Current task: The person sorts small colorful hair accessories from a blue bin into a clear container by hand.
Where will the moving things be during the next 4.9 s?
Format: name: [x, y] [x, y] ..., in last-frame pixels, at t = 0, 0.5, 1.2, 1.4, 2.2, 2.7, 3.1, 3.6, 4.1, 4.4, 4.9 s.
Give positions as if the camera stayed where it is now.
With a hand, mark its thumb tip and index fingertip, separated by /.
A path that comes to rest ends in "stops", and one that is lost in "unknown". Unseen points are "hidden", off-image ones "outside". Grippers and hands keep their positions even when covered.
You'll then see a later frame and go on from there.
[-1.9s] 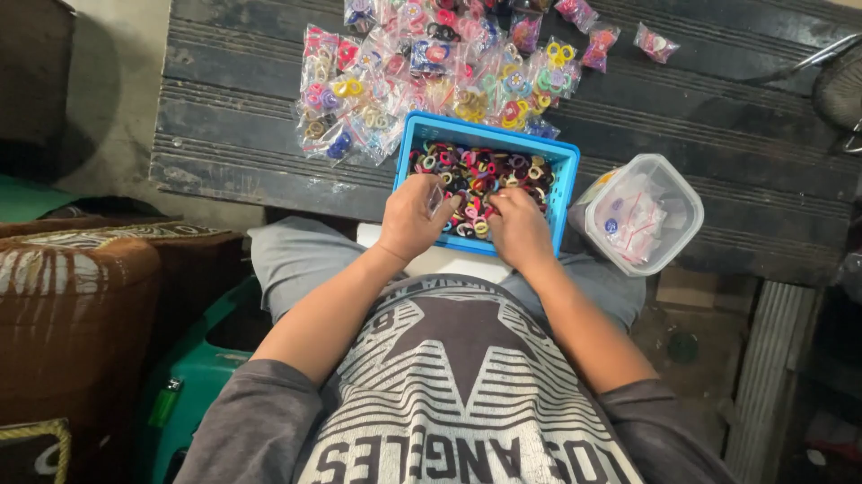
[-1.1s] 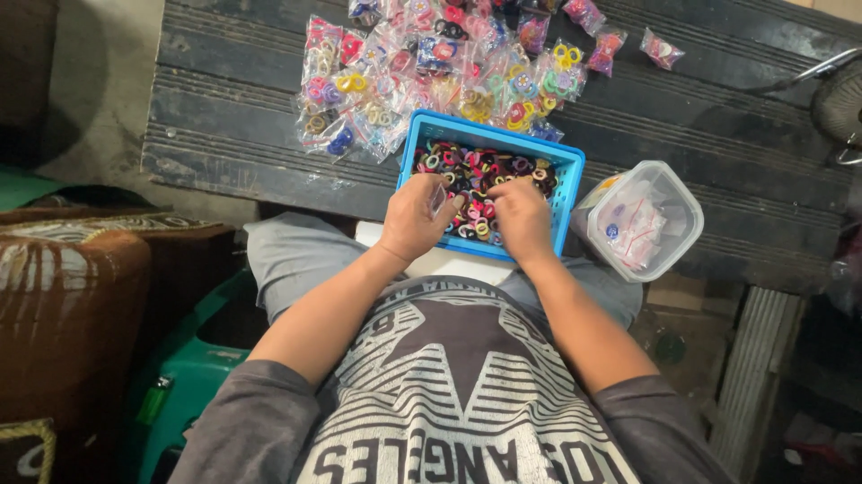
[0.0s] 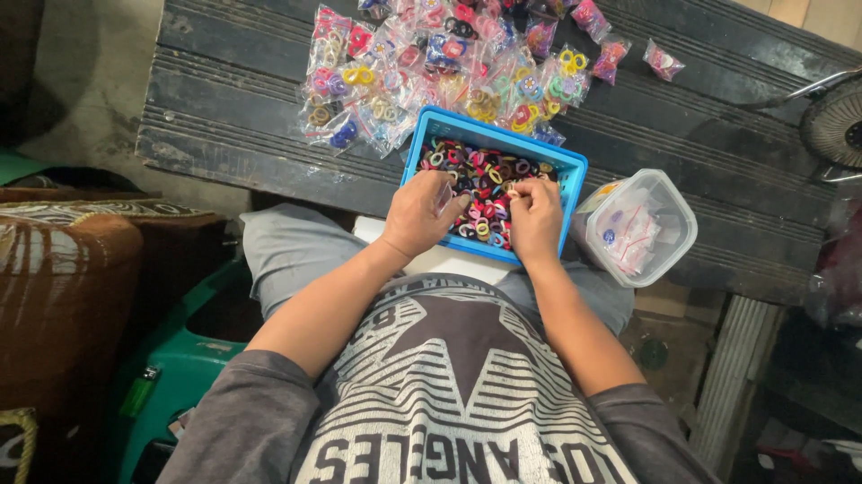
small clear zip bag: [443, 198] [437, 185] [427, 192] [424, 193] [425, 196] [425, 195] [426, 189] [432, 183] [439, 192] [448, 204] [453, 205]
pale yellow hair tie: [513, 191] [453, 185] hidden hidden hidden hidden hidden hidden hidden hidden hidden
pale yellow hair tie: hidden hidden hidden hidden hidden hidden [491, 206] [495, 205] [471, 190] [463, 200] hidden
left hand: [466, 200]/[453, 185] [456, 187]/[450, 177] [432, 161]/[439, 165] [428, 161]/[436, 164] [428, 161]/[435, 164] [430, 161]/[437, 164] [441, 169]/[441, 167] [457, 186]/[447, 174] [464, 212]/[448, 189] stops
right hand: [516, 198]/[518, 191] [488, 212]/[479, 206] [493, 205]/[483, 199] [479, 215]/[471, 213] [470, 221]/[462, 213] [454, 226]/[451, 219] [491, 212]/[495, 191] [492, 210]/[494, 198] [475, 190]/[480, 182] [471, 196]/[474, 193] [482, 191]/[473, 188]

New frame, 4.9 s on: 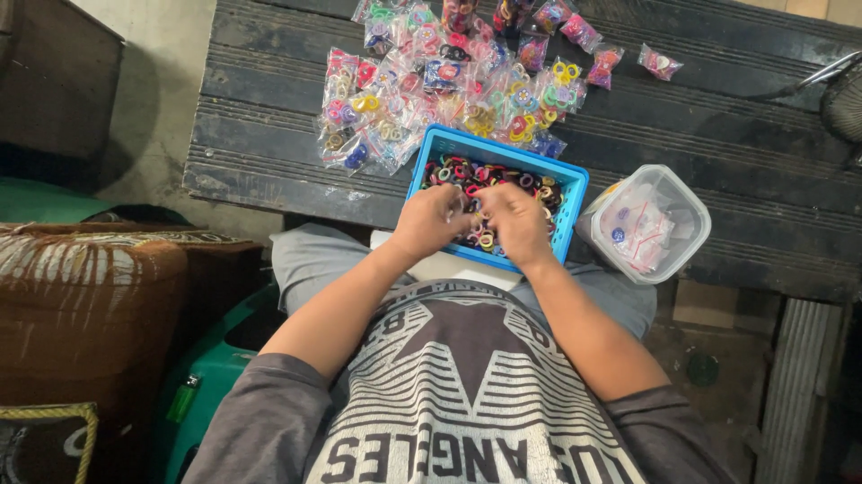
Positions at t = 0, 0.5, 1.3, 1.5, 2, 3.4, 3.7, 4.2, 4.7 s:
small clear zip bag: [461, 214] [432, 206] [444, 218] [460, 221] [471, 220] [473, 205] [470, 201] [470, 207] [474, 210]
left hand: [477, 223]/[459, 205] [433, 177]/[460, 182] [446, 190]/[474, 191] [467, 197]/[479, 191] [475, 216]/[489, 209] [461, 212]/[450, 205] [460, 205]/[451, 202] [455, 206]/[451, 206] [476, 228]/[478, 182]
right hand: [485, 197]/[476, 195] [500, 223]/[498, 218] [496, 225]/[494, 220] [495, 219]/[487, 211] [472, 235]/[467, 234] [507, 210]/[512, 200] [493, 216]/[498, 204] [487, 222]/[490, 210] [483, 217]/[473, 206]

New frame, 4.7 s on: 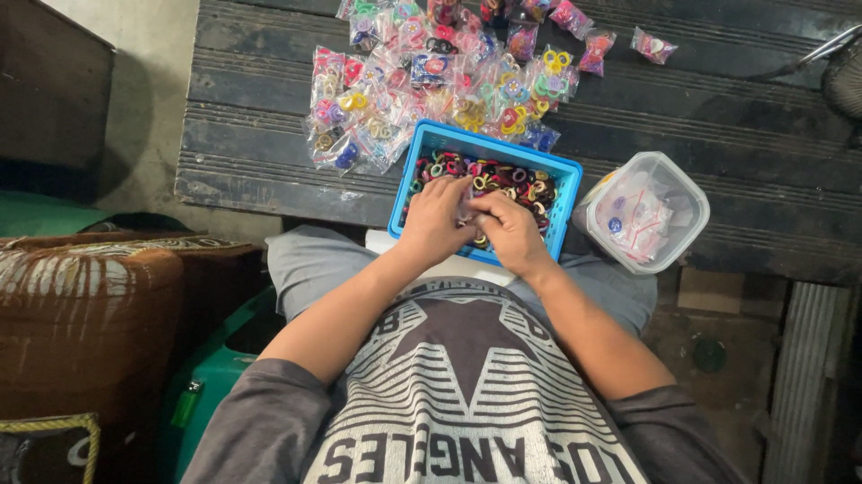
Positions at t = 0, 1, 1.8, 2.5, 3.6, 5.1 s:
small clear zip bag: [466, 208] [437, 202] [443, 205] stops
bright yellow hair tie: hidden hidden [496, 207] [467, 215] hidden hidden
left hand: [470, 226]/[469, 179] [452, 203]/[437, 195] [461, 208]/[443, 196] [462, 210]/[442, 211] [463, 209]/[444, 201] [465, 211]/[445, 203]
right hand: [475, 215]/[464, 204] [481, 212]/[479, 211] [501, 215]/[496, 204] [477, 216]/[472, 207] [498, 208]/[491, 203] [502, 211]/[497, 200]

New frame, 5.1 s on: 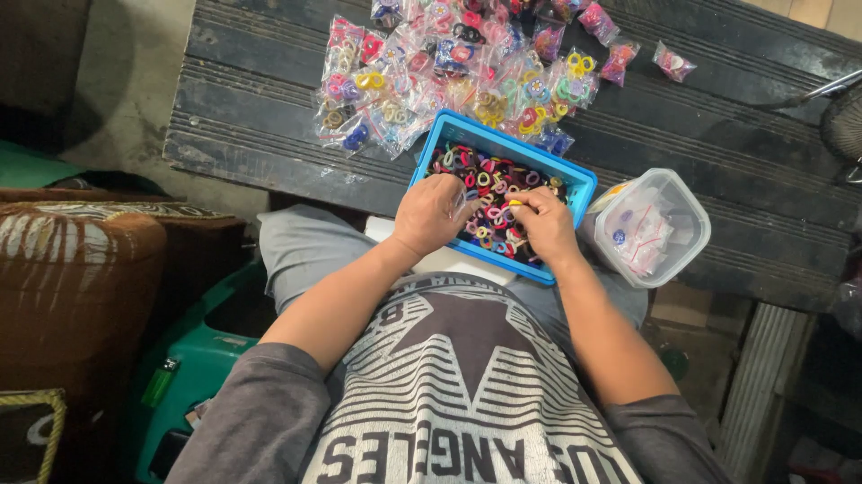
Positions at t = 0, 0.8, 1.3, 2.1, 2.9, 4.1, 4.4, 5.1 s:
small clear zip bag: [459, 202] [464, 207] [463, 206] [427, 176] [433, 184] stops
bright yellow hair tie: [515, 203] [487, 210] hidden hidden hidden hidden hidden hidden
left hand: [479, 206]/[459, 195] [479, 207]/[458, 202] [463, 208]/[456, 203] [448, 166]/[444, 168] [449, 175]/[445, 175] stops
right hand: [513, 209]/[509, 198] [491, 213]/[496, 205] [463, 210]/[460, 213] [502, 208]/[497, 197] [454, 216]/[449, 219] [503, 200]/[499, 194] [481, 193]/[468, 185] [514, 221]/[503, 220]

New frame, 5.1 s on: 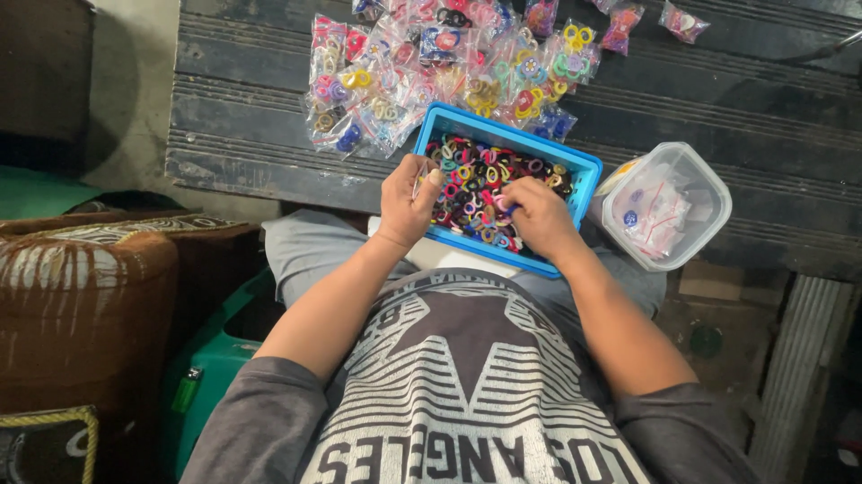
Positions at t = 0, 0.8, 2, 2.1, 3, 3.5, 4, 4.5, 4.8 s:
small clear zip bag: [419, 181] [421, 187] [466, 217] [462, 217] [479, 202] [478, 204] [475, 208] [481, 205] [481, 204]
left hand: [437, 172]/[436, 173] [440, 177]/[437, 176] [469, 207]/[454, 206] [466, 209]/[453, 206] [471, 215]/[467, 169] [467, 211]/[470, 187] [467, 209]/[469, 199] [465, 211]/[470, 192] [464, 209]/[471, 191]
right hand: [517, 209]/[505, 209] [470, 184]/[462, 180] [486, 223]/[485, 210] [479, 222]/[480, 213] [496, 212]/[494, 203] [485, 205]/[487, 196] [476, 216]/[478, 208] [483, 208]/[488, 203] [487, 208]/[493, 202]

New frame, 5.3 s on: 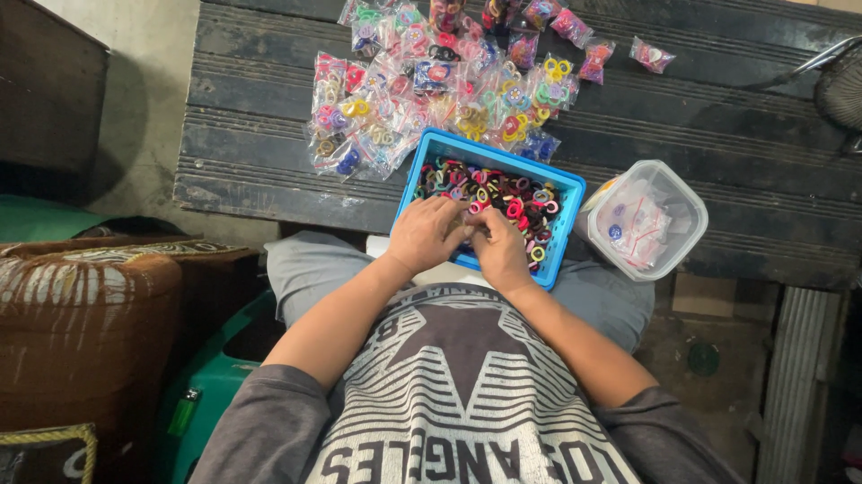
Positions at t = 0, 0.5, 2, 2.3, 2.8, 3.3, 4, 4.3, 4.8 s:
small clear zip bag: [467, 221] [467, 225] [450, 101] stops
blue plastic basket of hair ties: [490, 208] [490, 208] [498, 207] [499, 210] [490, 206] [486, 201] [492, 189] stops
left hand: [470, 231]/[466, 208] [462, 225]/[458, 221] [440, 203]/[421, 170] [440, 205]/[434, 177] [442, 215]/[449, 208] [457, 226]/[461, 223] [464, 239]/[460, 211] [458, 243]/[457, 218] [458, 236]/[455, 211]
right hand: [473, 230]/[466, 220] [470, 230]/[469, 225] [459, 230]/[482, 196] [447, 238]/[435, 221] [471, 244]/[461, 226] [500, 227]/[502, 218] [597, 191]/[607, 175] [616, 189]/[650, 163] [612, 200]/[639, 173]

